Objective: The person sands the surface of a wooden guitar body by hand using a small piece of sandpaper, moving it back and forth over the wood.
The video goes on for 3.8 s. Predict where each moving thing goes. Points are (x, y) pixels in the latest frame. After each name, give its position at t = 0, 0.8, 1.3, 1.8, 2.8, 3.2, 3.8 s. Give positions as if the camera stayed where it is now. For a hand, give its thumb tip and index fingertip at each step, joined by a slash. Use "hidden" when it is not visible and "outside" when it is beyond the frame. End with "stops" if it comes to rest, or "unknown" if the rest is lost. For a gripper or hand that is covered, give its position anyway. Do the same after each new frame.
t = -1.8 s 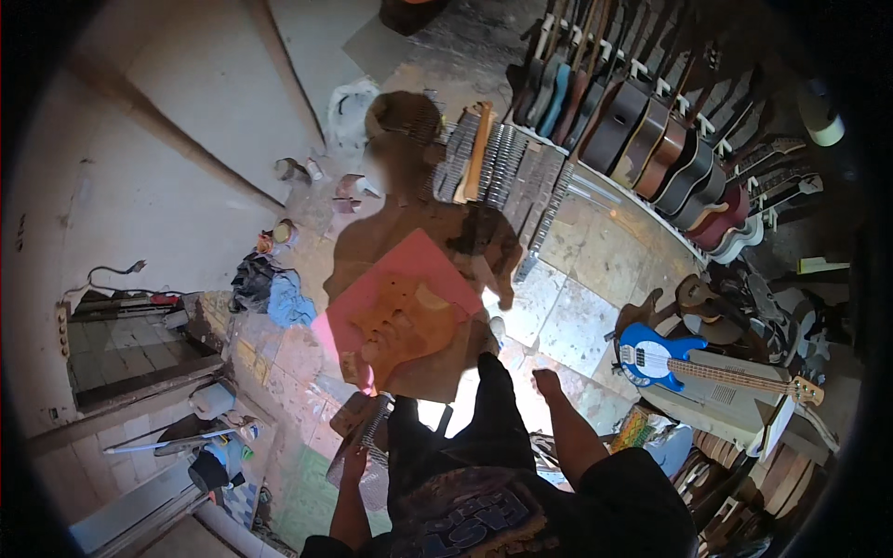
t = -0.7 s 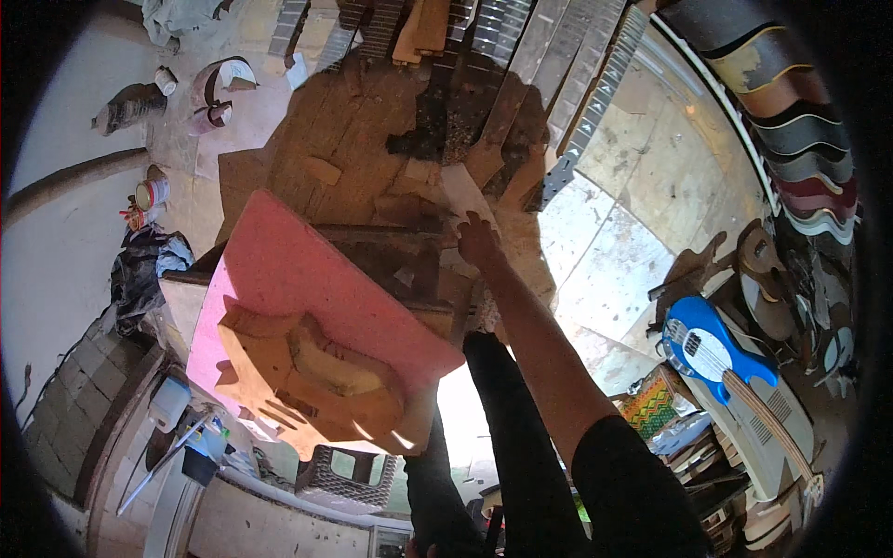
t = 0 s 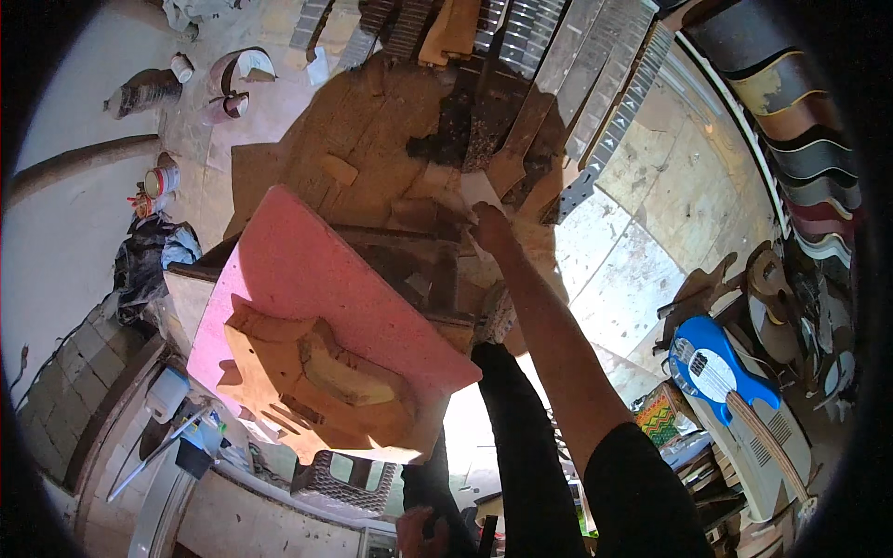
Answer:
large torn sandpaper sheet: (426, 216) (442, 215) (457, 136) (450, 271) (522, 361) (607, 307) (573, 280)
small sandpaper strip: (479, 193) (479, 193) (479, 193) (479, 193) (479, 193) (479, 193) (494, 223)
left hand: (442, 523)/(420, 507) (478, 321)/(478, 318) (508, 299)/(479, 273) (385, 266)/(359, 245) (430, 389)/(439, 378) (440, 414)/(443, 410) (432, 444)/(415, 438)
right hand: (471, 226)/(474, 207) (470, 209)/(475, 209) (506, 187)/(509, 190) (585, 333)/(579, 336) (597, 375)/(588, 381) (608, 350)/(599, 346) (494, 255)/(497, 249)

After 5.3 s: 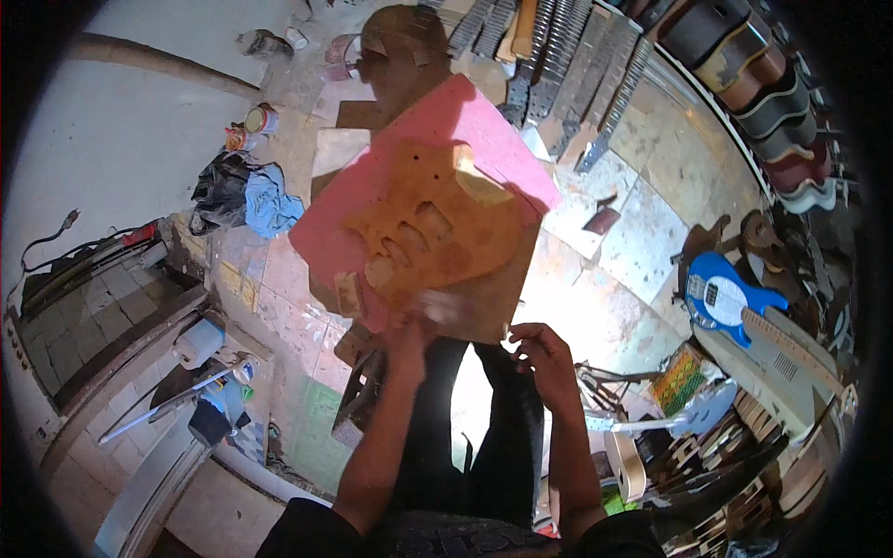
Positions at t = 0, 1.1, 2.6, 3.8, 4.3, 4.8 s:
small sandpaper strip: (444, 307) (287, 319) (271, 275) (276, 294) (272, 297) (331, 403)
dark plastic crate: (363, 398) (403, 393) (384, 362) (392, 374) (378, 393) (378, 393)
left hand: (415, 305)/(420, 299) (273, 326)/(262, 319) (261, 279)/(260, 271) (268, 297)/(265, 292) (277, 288)/(272, 280) (349, 357)/(353, 350)
right hand: (526, 342)/(510, 338) (429, 364)/(427, 360) (410, 312)/(422, 303) (426, 313)/(438, 310) (382, 327)/(385, 321) (354, 364)/(356, 357)

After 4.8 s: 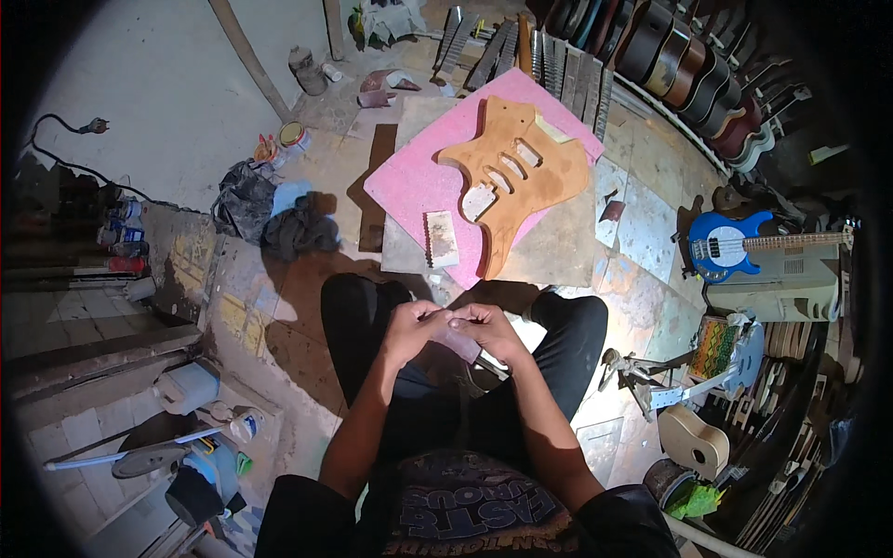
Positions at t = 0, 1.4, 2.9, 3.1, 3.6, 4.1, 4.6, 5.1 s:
small sandpaper strip: (455, 339) (479, 320) (515, 293) (527, 288) (535, 261) (535, 205) (560, 196) (563, 191)
white rectangular sanding block: (441, 239) (489, 347) (519, 326) (527, 315) (541, 264) (538, 201) (564, 192) (569, 187)
left hand: (445, 316)/(446, 312) (468, 315)/(467, 301) (508, 305)/(498, 286) (504, 285)/(489, 269) (469, 282)/(458, 270) (485, 288)/(460, 225) (481, 266)/(467, 227) (496, 215)/(472, 165)
right hand: (452, 325)/(450, 321) (490, 307)/(472, 296) (520, 302)/(515, 288) (526, 294)/(529, 279) (527, 271)/(540, 250) (527, 214)/(531, 210) (545, 209)/(548, 203) (553, 209)/(560, 192)

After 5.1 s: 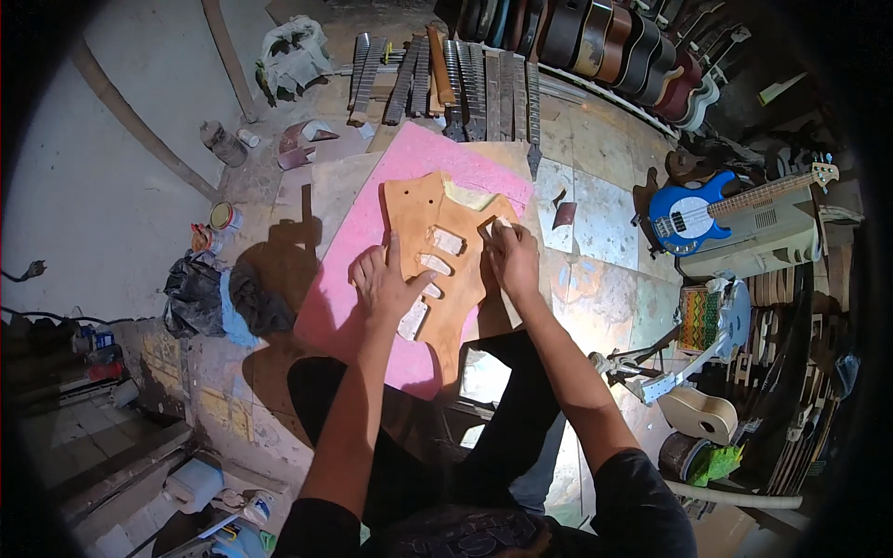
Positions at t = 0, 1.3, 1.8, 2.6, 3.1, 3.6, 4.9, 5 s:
small sandpaper strip: (497, 229) (447, 303) (464, 279) (442, 320) (443, 314) (447, 308) (444, 340) (436, 332)
white rectangular sanding block: (501, 227) (450, 302) (467, 278) (446, 320) (447, 314) (449, 308) (448, 340) (440, 332)
right hand: (489, 252)/(493, 230) (462, 313)/(456, 295) (473, 303)/(467, 279) (454, 333)/(446, 309) (454, 331)/(446, 306) (455, 324)/(450, 301) (450, 349)/(446, 324) (438, 355)/(432, 329)

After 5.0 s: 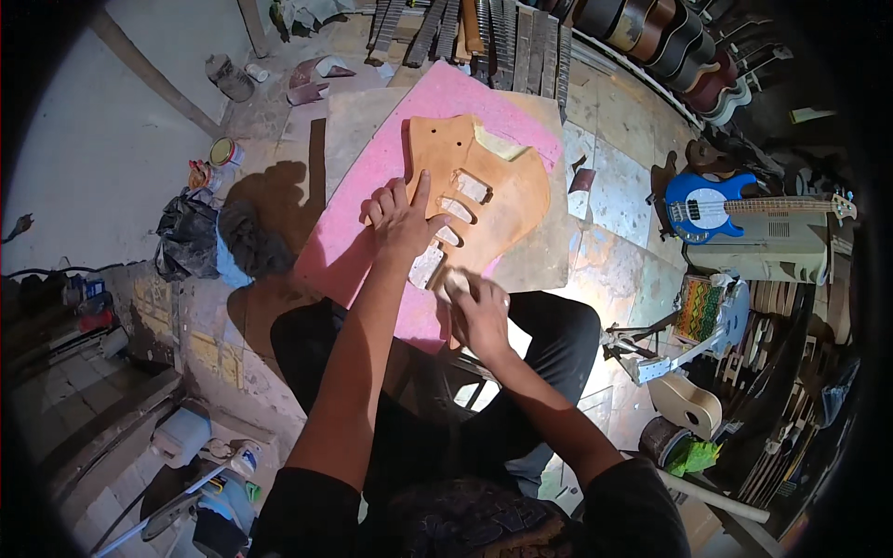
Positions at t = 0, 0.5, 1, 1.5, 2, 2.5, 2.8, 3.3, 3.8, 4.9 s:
unfinished wooden guitar body: (472, 198) (472, 198) (472, 198) (472, 198) (472, 198) (472, 198) (472, 198) (472, 198) (472, 198) (464, 222)
pink foam mat: (430, 199) (430, 199) (430, 199) (430, 199) (430, 199) (426, 209) (429, 204) (411, 195) (407, 190) (453, 217)
small sandpaper strip: (452, 283) (443, 268) (441, 266) (453, 276) (455, 303) (530, 258) (535, 281) (541, 272) (507, 271) (547, 292)
white rectangular sanding block: (456, 283) (445, 270) (445, 268) (457, 276) (460, 302) (519, 287) (525, 299) (526, 288) (498, 291) (554, 298)
square plywood work board: (449, 193) (449, 193) (449, 193) (449, 193) (449, 193) (449, 193) (448, 196) (445, 198) (447, 197) (415, 206)
right hand: (451, 308)/(449, 279) (448, 303)/(439, 277) (444, 305)/(441, 280) (455, 312)/(449, 286) (458, 323)/(454, 302) (529, 265)/(532, 251) (540, 281)/(529, 278) (537, 265)/(530, 261) (517, 272)/(507, 273) (552, 264)/(537, 259)

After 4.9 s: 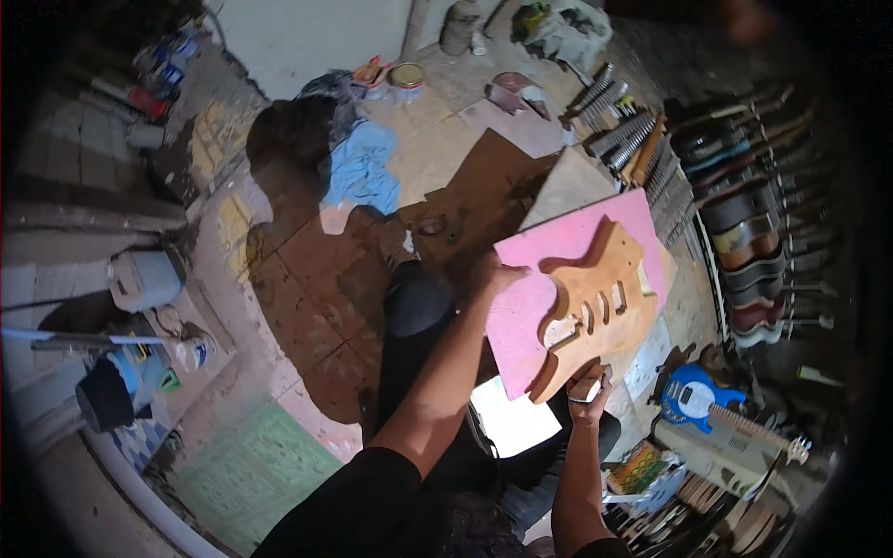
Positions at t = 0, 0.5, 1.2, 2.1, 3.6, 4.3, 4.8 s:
unfinished wooden guitar body: (597, 307) (592, 303) (599, 312) (611, 316) (582, 334) (605, 367) (610, 364)
pink foam mat: (572, 293) (568, 291) (561, 299) (551, 298) (522, 304) (548, 336) (541, 325)
small sandpaper strip: (587, 386) (591, 378) (617, 353) (601, 380) (610, 367) (633, 389) (583, 363)
white rectangular sanding block: (590, 393) (593, 385) (610, 363) (595, 397) (592, 378) (616, 399) (588, 369)
square plywood work board: (579, 265) (579, 265) (579, 265) (581, 286) (561, 316) (580, 346) (581, 334)
left hand: (523, 272)/(502, 254) (522, 282)/(495, 259) (509, 358)/(503, 362) (498, 222)/(475, 195) (464, 274)/(431, 253) (526, 324)/(516, 307) (535, 333)/(530, 307)
right hand: (604, 368)/(594, 359) (611, 362)/(594, 351) (623, 349)/(618, 339) (610, 378)/(599, 364) (612, 369)/(605, 364) (628, 388)/(624, 384) (584, 375)/(602, 369)

